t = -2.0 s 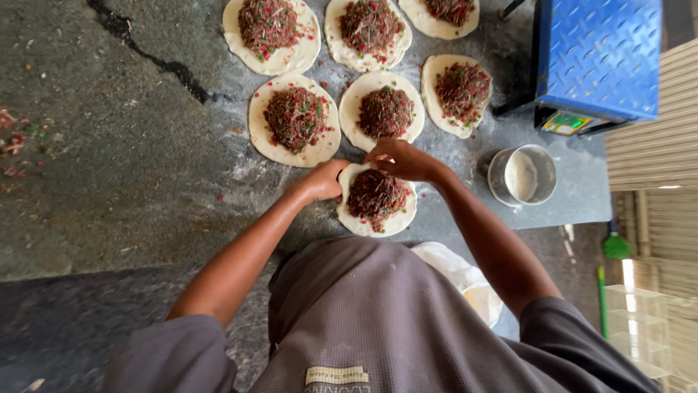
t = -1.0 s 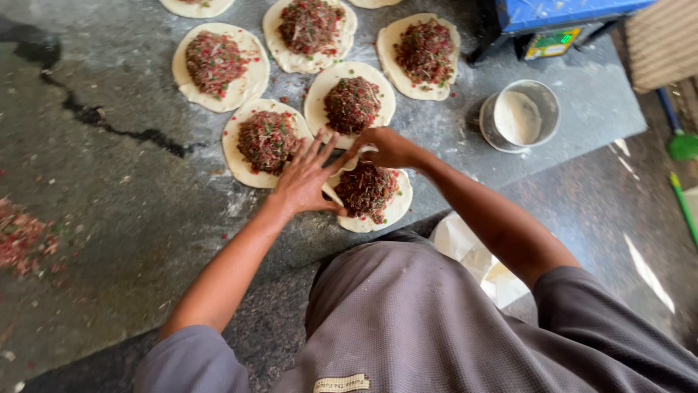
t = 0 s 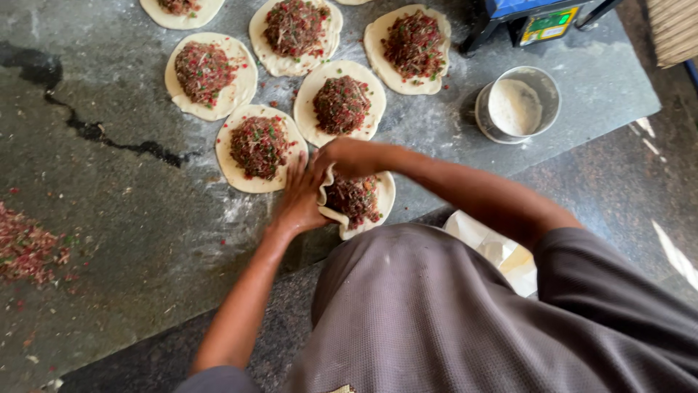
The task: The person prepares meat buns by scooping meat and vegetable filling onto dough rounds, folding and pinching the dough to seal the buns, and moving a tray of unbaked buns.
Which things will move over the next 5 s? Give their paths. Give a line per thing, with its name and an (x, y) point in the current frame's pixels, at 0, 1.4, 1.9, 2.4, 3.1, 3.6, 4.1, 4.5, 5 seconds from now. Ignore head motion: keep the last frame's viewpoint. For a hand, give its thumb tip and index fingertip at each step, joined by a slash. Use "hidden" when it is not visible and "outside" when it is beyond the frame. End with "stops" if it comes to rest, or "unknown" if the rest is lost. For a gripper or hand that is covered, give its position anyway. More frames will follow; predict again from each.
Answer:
meat-filled dough bun: (358, 198) (357, 193) (364, 204) (365, 194) (378, 186) (371, 183) (374, 184) (380, 188) (381, 188)
left hand: (346, 224)/(326, 155) (360, 220)/(324, 161) (363, 235)/(332, 166) (379, 218)/(348, 154) (388, 211)/(344, 146) (386, 204)/(347, 137) (390, 206)/(359, 135) (396, 214)/(358, 144) (406, 200)/(373, 146)
right hand: (339, 168)/(314, 174) (341, 158)/(326, 164) (353, 182)/(340, 174) (360, 173)/(348, 174) (382, 163)/(359, 157) (373, 165)/(357, 158) (382, 165)/(363, 158) (389, 169)/(366, 164) (389, 171)/(373, 167)

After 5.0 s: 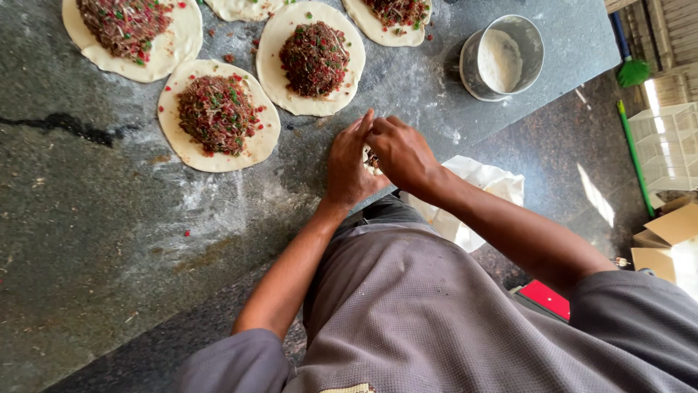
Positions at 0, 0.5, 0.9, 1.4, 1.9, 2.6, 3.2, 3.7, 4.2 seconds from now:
meat-filled dough bun: (374, 159) (381, 148) (382, 144) (376, 157) (376, 149) (386, 143) (384, 143) (383, 140) (377, 150)
left hand: (402, 170)/(368, 113) (400, 156)/(370, 116) (393, 152)/(370, 118) (390, 187)/(358, 131) (393, 173)/(350, 115) (404, 154)/(375, 100) (391, 136)/(379, 103) (395, 140)/(384, 114) (386, 163)/(378, 127)
right hand: (380, 139)/(361, 134) (378, 152)/(382, 113) (387, 158)/(366, 153) (396, 141)/(393, 125) (382, 126)/(370, 115) (393, 129)/(382, 121) (385, 156)/(375, 136) (388, 153)/(380, 145) (372, 168)/(366, 162)

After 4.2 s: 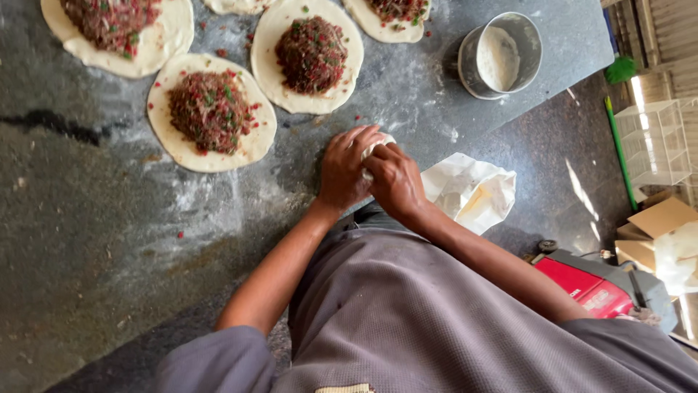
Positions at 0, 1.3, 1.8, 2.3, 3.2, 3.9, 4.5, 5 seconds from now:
meat-filled dough bun: (376, 154) (367, 157) (364, 156) (369, 168) (436, 103) (448, 97) stops
meat-filled dough bun: (308, 56) (308, 56) (308, 56) (308, 56) (308, 56) (313, 63) (311, 65) (348, 151)
left hand: (386, 168)/(380, 132) (384, 178)/(360, 132) (370, 170)/(373, 134) (386, 173)/(368, 129) (280, 161)/(249, 144) (317, 103)/(281, 106) (304, 101)/(287, 101) (327, 175)/(310, 167)
right hand: (372, 173)/(366, 167) (375, 158)/(361, 152) (369, 181)/(360, 177) (383, 187)/(362, 178) (405, 119)/(414, 63) (309, 13)/(316, 21) (306, 23)/(303, 22) (346, 112)/(355, 103)

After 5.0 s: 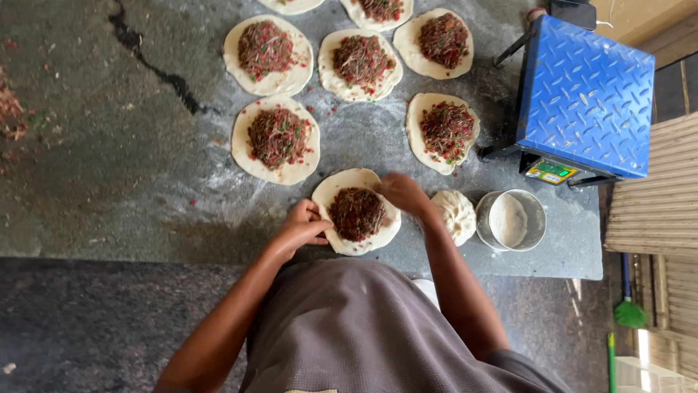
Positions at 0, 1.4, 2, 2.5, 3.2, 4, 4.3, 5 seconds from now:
meat-filled dough bun: (357, 212) (356, 226) (358, 220) (357, 215) (368, 205) (360, 201) (359, 211) (363, 198)
left hand: (331, 219)/(322, 208) (328, 230)/(358, 184) (340, 245)/(350, 183) (347, 243)/(350, 177) (372, 230)/(362, 165) (371, 230)/(361, 158) (364, 242)/(353, 165) (375, 222)/(356, 159)
right hand: (371, 184)/(381, 184) (353, 181)/(340, 179) (371, 190)/(344, 179) (369, 189)/(354, 173) (370, 190)/(359, 180) (369, 203)/(362, 193) (370, 199)/(360, 187) (370, 192)/(361, 176)

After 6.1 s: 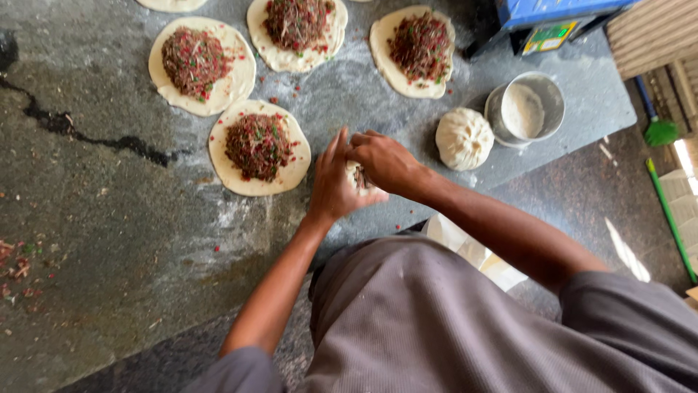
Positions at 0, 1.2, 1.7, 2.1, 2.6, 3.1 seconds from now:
meat-filled dough bun: (361, 175) (373, 145) (373, 148) (369, 156) (367, 160) (363, 176)
left hand: (385, 199)/(344, 136) (390, 146)/(362, 118) (392, 151)/(365, 123) (389, 163)/(365, 125) (381, 147)/(360, 119) (383, 202)/(343, 149)
right hand: (364, 159)/(351, 157) (392, 142)/(382, 132) (384, 163)/(375, 154) (369, 165)/(363, 154) (367, 154)/(362, 151) (372, 182)/(358, 159)

